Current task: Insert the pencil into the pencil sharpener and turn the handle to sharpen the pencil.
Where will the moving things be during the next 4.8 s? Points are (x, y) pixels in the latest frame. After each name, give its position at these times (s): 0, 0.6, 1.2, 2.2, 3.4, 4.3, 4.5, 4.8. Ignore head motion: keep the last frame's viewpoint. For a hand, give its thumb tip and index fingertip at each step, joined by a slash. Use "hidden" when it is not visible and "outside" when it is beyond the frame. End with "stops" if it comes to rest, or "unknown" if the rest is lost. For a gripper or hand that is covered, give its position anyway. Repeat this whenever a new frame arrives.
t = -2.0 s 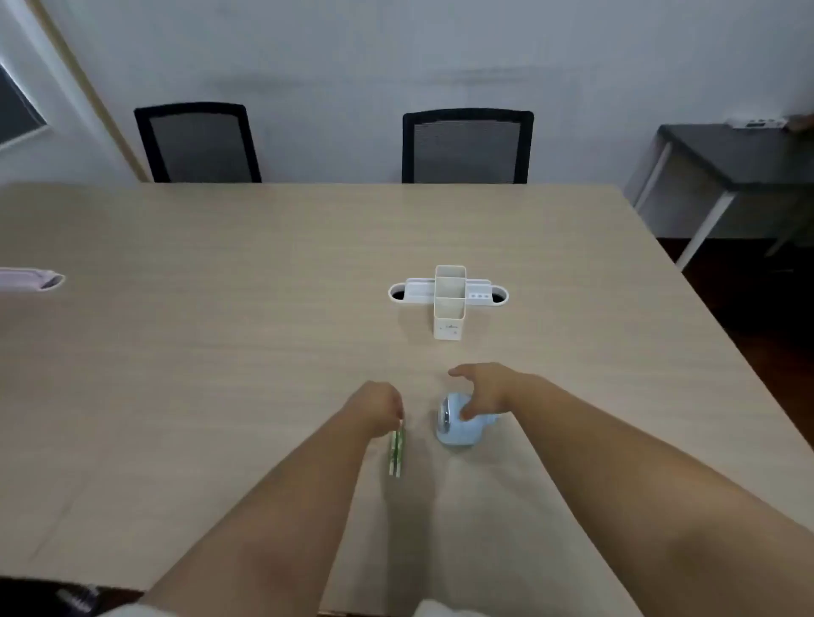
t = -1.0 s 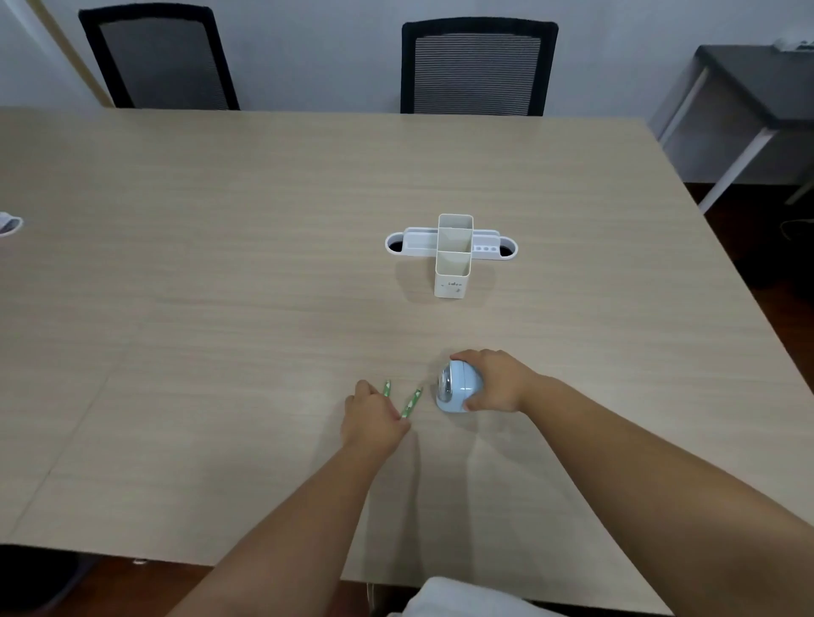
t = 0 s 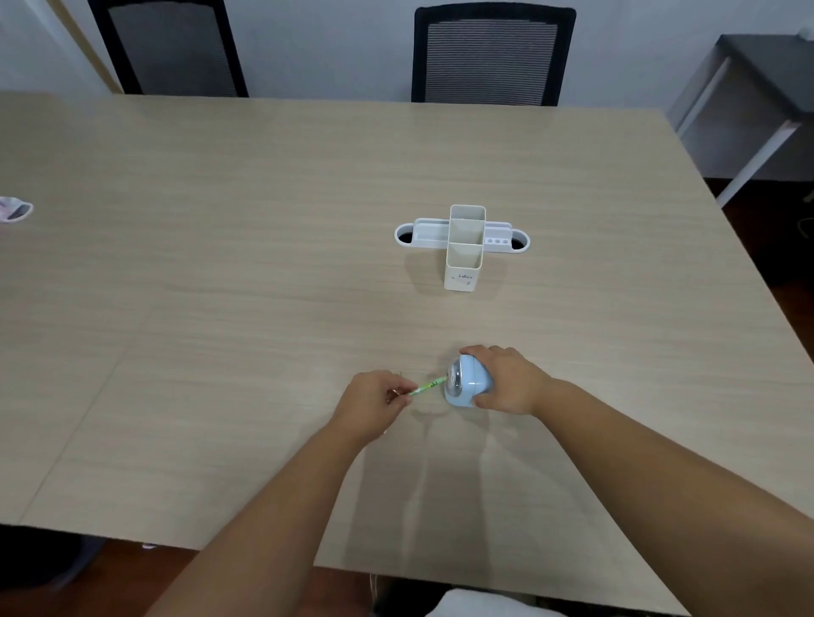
light blue hand-crank pencil sharpener: (467, 380) (462, 381) (482, 383) (489, 387) stops
left hand: (406, 400)/(414, 388) (433, 380)/(435, 371) (483, 426)/(482, 345) (473, 419)/(475, 372) (473, 412)/(477, 371) (477, 410)/(479, 369) (473, 414)/(480, 370) (472, 415)/(477, 370)
right hand: (474, 400)/(465, 350) (467, 400)/(462, 347) (518, 395)/(515, 352) (514, 417)/(516, 421) (517, 393)/(513, 397) (516, 412)/(516, 417) (519, 368)/(519, 369) (518, 411)/(520, 414)

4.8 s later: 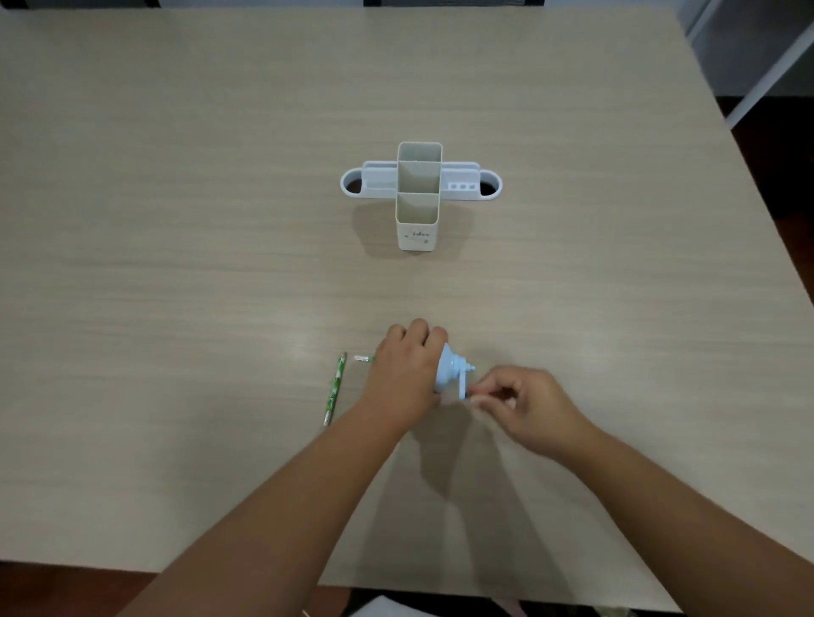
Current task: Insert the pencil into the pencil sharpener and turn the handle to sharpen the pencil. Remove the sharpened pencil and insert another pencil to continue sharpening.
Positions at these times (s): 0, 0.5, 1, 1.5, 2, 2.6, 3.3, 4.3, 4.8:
light blue hand-crank pencil sharpener: (446, 368) (447, 366) (448, 367) (449, 365) (447, 369) (449, 365) (448, 367) (413, 368) (412, 367)
green patterned pencil: (366, 359) (366, 359) (366, 359) (366, 359) (366, 359) (366, 359) (366, 359) (376, 357) (307, 367)
left hand: (426, 400)/(432, 349) (425, 406)/(431, 351) (426, 403)/(430, 350) (427, 396)/(432, 348) (425, 399)/(435, 350) (429, 399)/(434, 349) (430, 397)/(438, 344) (357, 366)/(359, 360) (321, 388)/(308, 384)
right hand: (474, 401)/(476, 404) (478, 361)/(480, 363) (474, 337)/(470, 337) (475, 377)/(473, 382) (475, 409)/(474, 413) (475, 354)/(475, 358) (471, 399)/(473, 396) (422, 378)/(413, 349) (423, 377)/(414, 350)

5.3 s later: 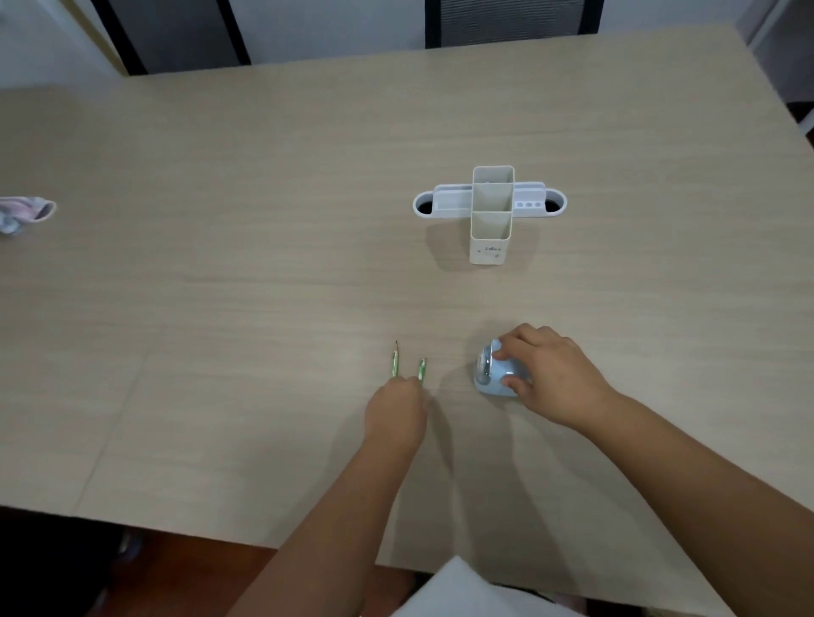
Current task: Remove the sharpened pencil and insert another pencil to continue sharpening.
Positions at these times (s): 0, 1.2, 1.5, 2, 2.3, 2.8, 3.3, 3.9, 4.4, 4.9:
light blue hand-crank pencil sharpener: (497, 369) (501, 372) (502, 372) (515, 372) (534, 375) stops
green patterned pencil: (421, 373) (460, 369) (470, 366) (462, 362) stops
left hand: (417, 394)/(417, 388) (451, 369)/(455, 364) (470, 367)/(471, 365) (512, 420)/(502, 330) (515, 407)/(520, 344) (511, 412)/(512, 360) (507, 407)/(513, 360) (505, 406)/(511, 361) (505, 410)/(513, 361) (499, 407)/(512, 360)
right hand: (508, 378)/(497, 353) (507, 378)/(493, 340) (506, 379)/(496, 340) (556, 382)/(568, 343) (556, 410)/(550, 399) (553, 364)/(549, 364) (561, 415)/(562, 419) (557, 343)/(559, 346) (556, 354)/(555, 358) (558, 382)/(549, 385)

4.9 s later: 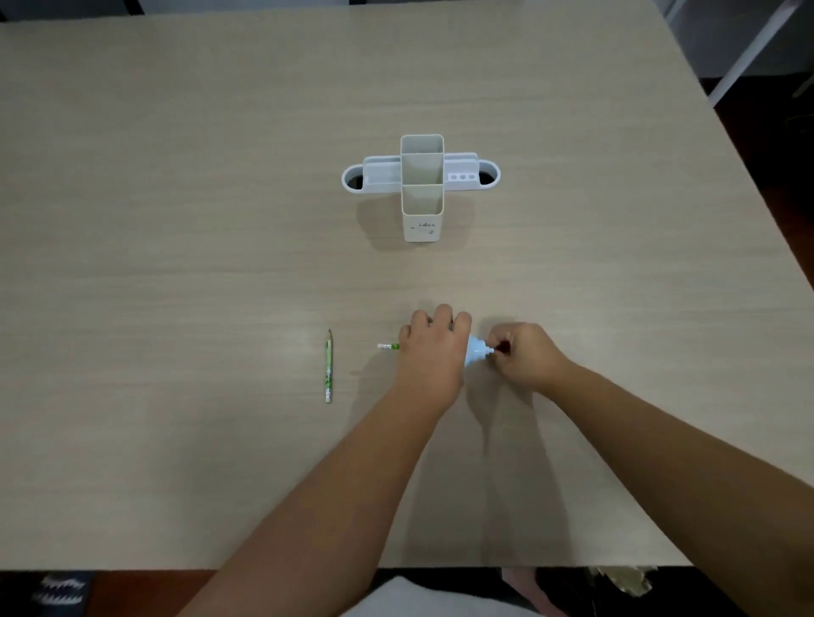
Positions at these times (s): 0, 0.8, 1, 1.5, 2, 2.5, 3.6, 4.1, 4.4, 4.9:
right hand: (495, 360)/(486, 363) (489, 321)/(489, 322) (494, 390)/(495, 395) (495, 382)/(493, 387) (500, 368)/(489, 371) (490, 326)/(489, 327) (494, 358)/(496, 359) (491, 318)/(491, 321) (495, 356)/(500, 359) (496, 333)/(499, 334)

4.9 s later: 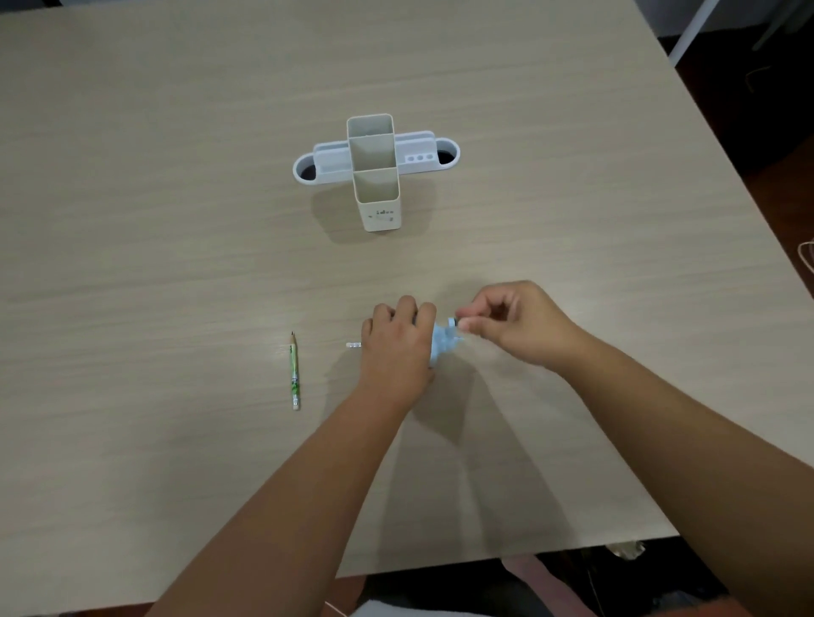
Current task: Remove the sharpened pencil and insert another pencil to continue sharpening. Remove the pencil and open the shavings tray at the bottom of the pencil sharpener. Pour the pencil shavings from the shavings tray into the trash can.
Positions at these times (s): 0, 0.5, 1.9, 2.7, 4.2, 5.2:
light blue hand-crank pencil sharpener: (440, 341) (440, 340) (402, 346) (404, 345) (429, 335) (404, 345)
green patterned pencil: (356, 345) (356, 345) (277, 363) (285, 367) (287, 377) (287, 377)
left hand: (418, 383)/(416, 327) (421, 373)/(419, 323) (282, 386)/(274, 382) (294, 393)/(290, 388) (426, 355)/(422, 307) (556, 472)/(582, 408)
right hand: (461, 322)/(464, 322) (463, 372)/(462, 371) (402, 354)/(392, 323) (402, 355)/(393, 325) (431, 378)/(426, 347) (608, 494)/(610, 438)

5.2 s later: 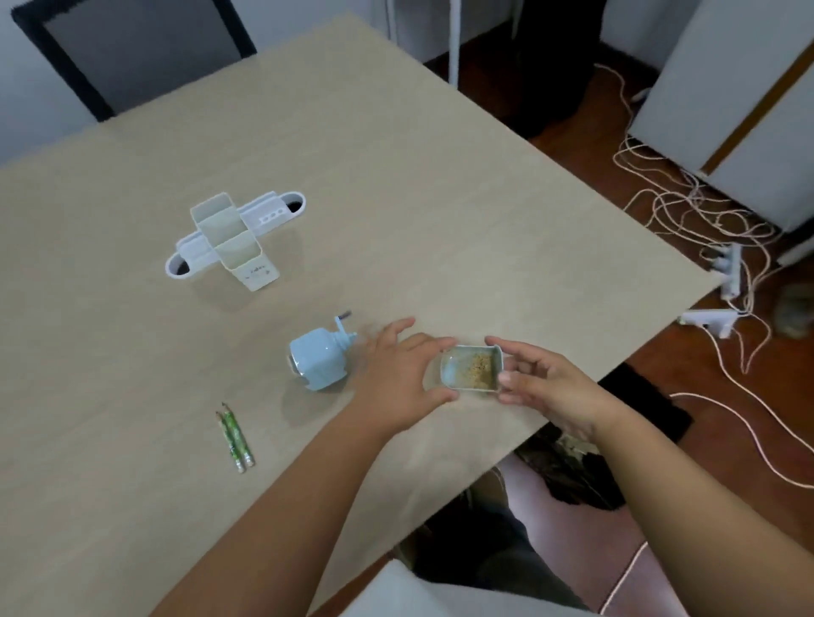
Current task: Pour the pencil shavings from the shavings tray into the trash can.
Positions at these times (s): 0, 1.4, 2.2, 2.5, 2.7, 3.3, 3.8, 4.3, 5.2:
translucent blue shavings tray: (471, 368) (697, 404) (691, 407) (691, 406) (686, 407) (686, 410) (680, 412) (678, 409) (698, 367)
left hand: (460, 390)/(456, 335) (585, 406)/(592, 360) (583, 406)/(591, 361) (584, 406)/(591, 361) (582, 406)/(592, 361) (579, 408)/(591, 362) (575, 408)/(593, 362) (573, 410)/(591, 362) (588, 404)/(593, 358)
right hand: (497, 383)/(484, 345) (694, 426)/(705, 404) (690, 432)/(698, 410) (690, 433)/(695, 409) (690, 435)/(692, 411) (685, 438)/(687, 414) (683, 440)/(683, 414) (681, 435)/(684, 413) (721, 377)/(723, 368)

